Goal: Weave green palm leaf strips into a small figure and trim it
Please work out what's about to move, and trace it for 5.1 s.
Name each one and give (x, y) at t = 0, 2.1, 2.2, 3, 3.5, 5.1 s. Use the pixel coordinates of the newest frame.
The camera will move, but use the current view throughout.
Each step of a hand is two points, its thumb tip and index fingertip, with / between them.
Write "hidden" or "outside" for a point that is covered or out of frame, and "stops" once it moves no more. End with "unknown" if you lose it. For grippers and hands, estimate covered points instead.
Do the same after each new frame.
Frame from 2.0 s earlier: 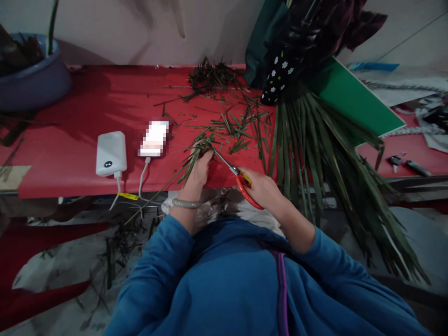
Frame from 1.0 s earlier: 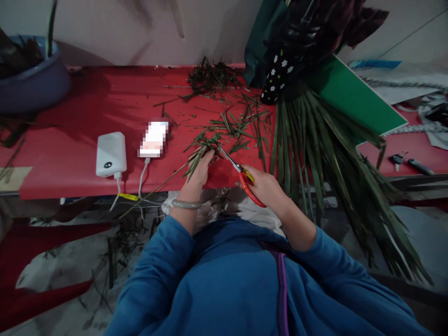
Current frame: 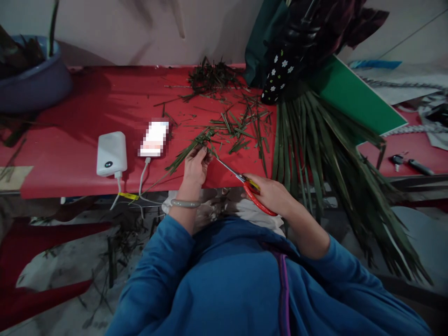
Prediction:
scissors with red and yellow handles: (246, 182) (244, 185) (242, 184) (240, 181) (239, 180) (238, 176)
left hand: (207, 148)/(204, 147) (214, 152)/(211, 150) stops

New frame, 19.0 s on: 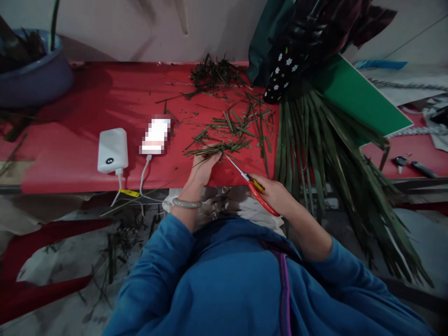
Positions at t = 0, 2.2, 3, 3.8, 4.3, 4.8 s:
woven green palm leaf figure: hidden (209, 144) (209, 145) (211, 149) (213, 152) (224, 146)
scissors with red and yellow handles: (251, 182) (243, 163) (243, 163) (255, 162) (265, 175) (260, 194)

